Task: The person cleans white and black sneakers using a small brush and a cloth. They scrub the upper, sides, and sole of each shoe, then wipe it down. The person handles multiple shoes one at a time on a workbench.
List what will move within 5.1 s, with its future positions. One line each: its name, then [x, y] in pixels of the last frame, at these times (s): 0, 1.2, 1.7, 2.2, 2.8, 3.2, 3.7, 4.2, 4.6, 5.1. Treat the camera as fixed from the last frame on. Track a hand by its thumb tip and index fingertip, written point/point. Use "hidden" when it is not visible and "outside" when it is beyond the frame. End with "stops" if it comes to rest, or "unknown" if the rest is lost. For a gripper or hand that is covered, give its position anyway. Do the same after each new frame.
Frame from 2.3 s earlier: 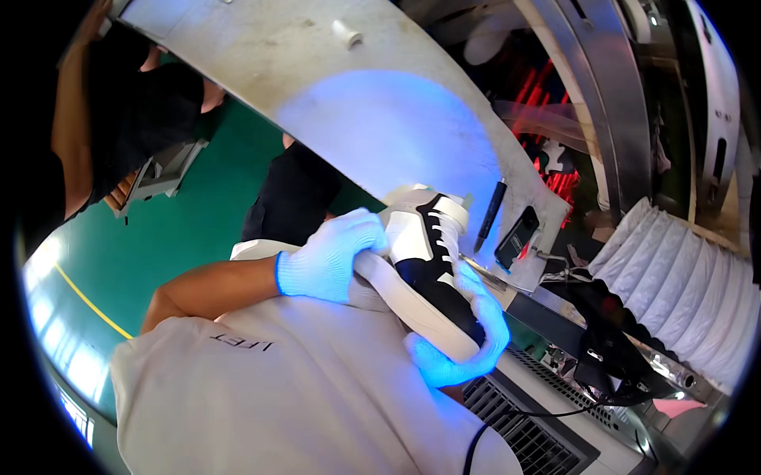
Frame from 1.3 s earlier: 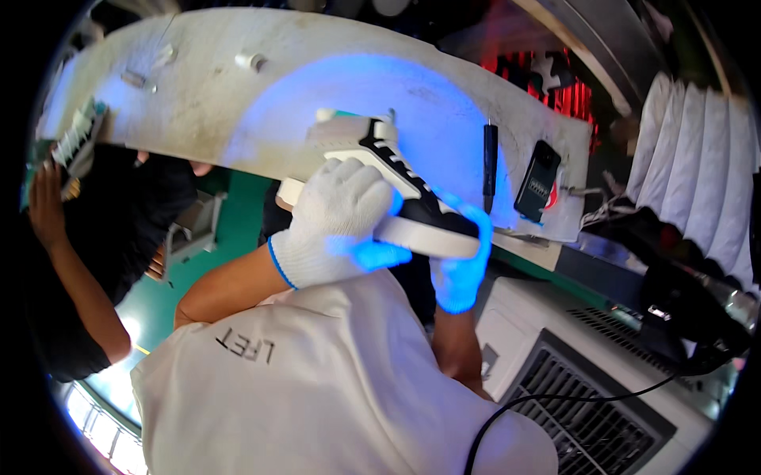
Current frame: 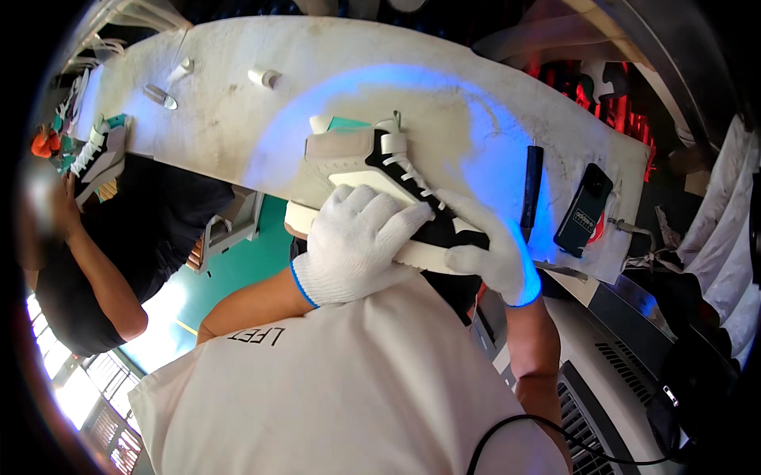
white and black high-top sneaker: [380, 196] [416, 161] [444, 226] [465, 230] [497, 187] [517, 187] [535, 210] [492, 327] [519, 311] [483, 320]
left hand: [412, 261]/[427, 211] [321, 235]/[360, 128] [398, 274]/[409, 155] [396, 307]/[492, 170] [465, 240]/[484, 132] [496, 247]/[492, 143] [531, 248]/[513, 175] [468, 354]/[479, 356] [489, 352]/[518, 344] [433, 341]/[493, 291]
right hand: [448, 258]/[441, 197] [436, 130]/[443, 98] [527, 310]/[531, 110] [538, 299]/[529, 116] [584, 233]/[533, 97] [594, 219]/[545, 99] [596, 200]/[580, 107] [565, 359]/[546, 238] [558, 338]/[572, 227] [509, 363]/[568, 256]

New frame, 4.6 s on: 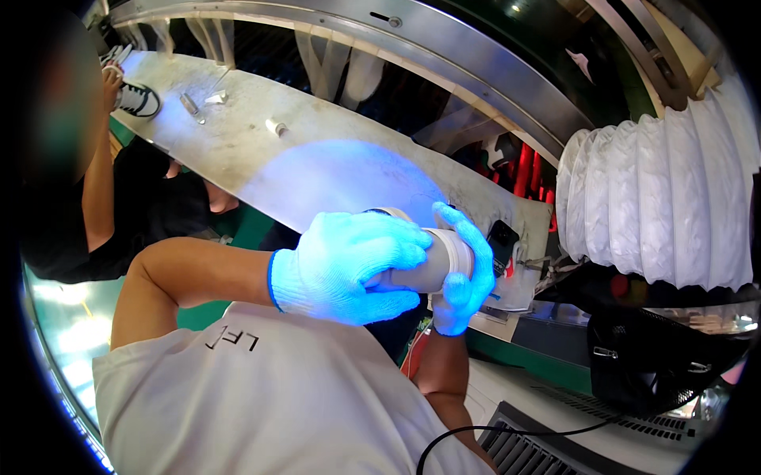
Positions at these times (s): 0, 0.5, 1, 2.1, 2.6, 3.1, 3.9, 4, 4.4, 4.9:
white and black high-top sneaker: [422, 258] [397, 256] [313, 209] [340, 174] [368, 183] [344, 192] [309, 207] [309, 209] [300, 210] [297, 213]
black pen-shaped hand tool: [448, 229] [448, 229] [448, 229] [427, 177] [462, 195] [454, 222] [443, 226] stops
left hand: [406, 300]/[419, 259] [363, 281]/[398, 214] [274, 265]/[297, 159] [327, 221]/[368, 137] [339, 215]/[387, 149] [316, 217]/[334, 151] [305, 239]/[279, 194] [305, 240]/[280, 196] [288, 264]/[266, 182] [295, 249]/[288, 193]
right hand: [454, 278]/[457, 217] [418, 288]/[453, 229] [411, 219]/[440, 198] [450, 117]/[429, 150] [457, 142]/[444, 169] [431, 209]/[441, 210] [343, 257]/[368, 202] [339, 256]/[367, 203] [314, 248]/[352, 196] [306, 253]/[346, 202]

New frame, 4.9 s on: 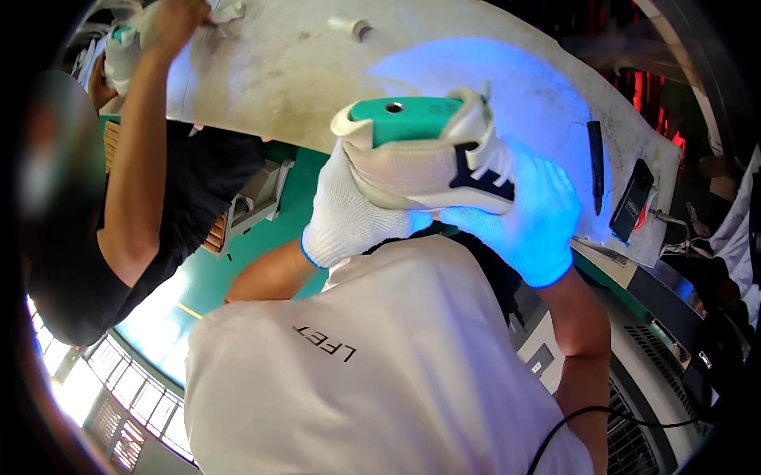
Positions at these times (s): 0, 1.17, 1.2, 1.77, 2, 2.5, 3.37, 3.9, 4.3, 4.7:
white and black high-top sneaker: [422, 160] [457, 105] [444, 102] [478, 139] [483, 147] [489, 141] [491, 153] [495, 154] [471, 165] [447, 188]
left hand: [433, 222]/[396, 128] [480, 157]/[529, 98] [494, 164]/[549, 125] [397, 183]/[415, 101] [413, 198]/[431, 91] [489, 196]/[506, 69] [434, 206]/[446, 101] [491, 197]/[511, 98] [472, 184]/[487, 131] [452, 202]/[450, 198]
right hand: [443, 217]/[499, 141] [538, 74]/[522, 67] [538, 72]/[523, 63] [550, 84]/[537, 71] [552, 87]/[541, 74] [531, 179]/[552, 99] [504, 193]/[551, 125] [506, 214]/[533, 153] [525, 198]/[508, 154] [490, 174]/[466, 147]

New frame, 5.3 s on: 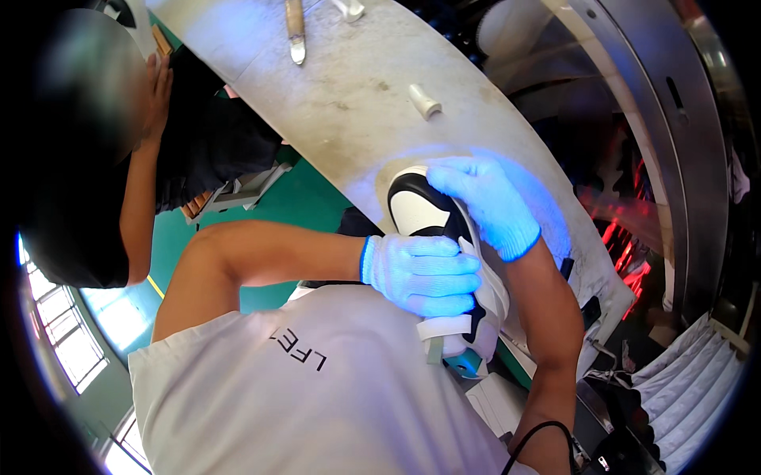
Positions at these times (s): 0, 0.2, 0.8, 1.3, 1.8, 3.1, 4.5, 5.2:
white and black high-top sneaker: [446, 255] [444, 263] [486, 240] [480, 249] [489, 250] [529, 222] hidden hidden
black pen-shaped hand tool: [566, 273] [566, 273] [566, 273] [566, 273] [566, 273] [519, 296] [536, 317] [536, 317]
left hand: [453, 296]/[458, 293] [464, 290]/[471, 284] [458, 153]/[473, 164] [457, 128]/[444, 156] [413, 271]/[467, 192] [474, 222]/[516, 160] [499, 301]/[539, 291] [438, 286]/[452, 264]
right hand: [429, 172]/[418, 182] [391, 164]/[389, 168] [503, 271]/[536, 243] [522, 273]/[551, 232] [535, 265]/[556, 227] [507, 283]/[511, 282] unknown

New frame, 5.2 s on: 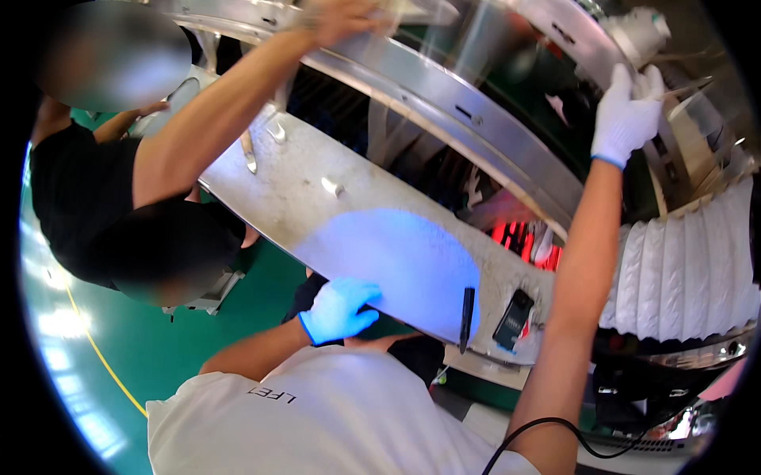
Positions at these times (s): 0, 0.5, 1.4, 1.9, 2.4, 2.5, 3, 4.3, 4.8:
grey sneaker upper with black straps on a green last: hidden hidden [449, 192] [403, 246] [378, 256] [388, 261] [388, 285] [421, 300] [425, 319]
black sole with pinkish tread: hidden hidden hidden hidden [565, 103] [576, 112] [429, 291] [425, 348] [420, 356]
left hand: [374, 314]/[378, 294] [454, 206]/[454, 184] [425, 171]/[438, 174] [373, 290]/[378, 274] [414, 315]/[419, 299] [400, 324]/[409, 313] [376, 336]/[392, 335] [410, 323]/[416, 309] [418, 369]/[408, 351]

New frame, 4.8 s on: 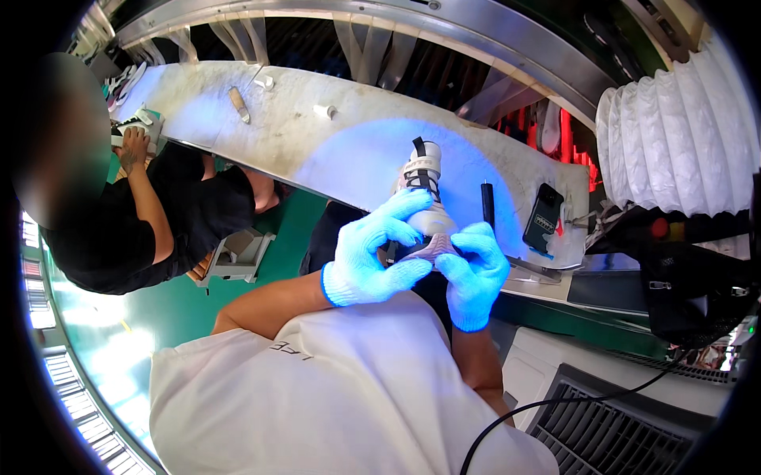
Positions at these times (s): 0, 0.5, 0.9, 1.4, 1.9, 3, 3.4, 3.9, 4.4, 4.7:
grey sneaker upper with black straps on a green last: [422, 202] [418, 202] [419, 198] [418, 197] [422, 194] [409, 180] [406, 179] [399, 174] [392, 165] [391, 162]
black sole with pinkish tread: [428, 249] [426, 250] [429, 247] [429, 251] hidden [393, 215] [388, 219] [383, 212] [377, 202] [374, 198]
left hand: [426, 262]/[410, 242] [427, 261]/[397, 252] [428, 259]/[401, 250] [422, 259]/[405, 230] [402, 241]/[415, 219] [388, 218]/[387, 184] [371, 201]/[372, 169] [373, 212]/[371, 176] [351, 180]/[355, 152] [348, 181]/[349, 152]
right hand: [440, 256]/[452, 243] [429, 257]/[443, 254] [432, 255]/[447, 255] [426, 261]/[451, 249] [387, 256]/[436, 210] [363, 215]/[408, 176] [367, 228]/[414, 185] [360, 217]/[397, 179] [360, 216]/[397, 185] [359, 214]/[392, 183]

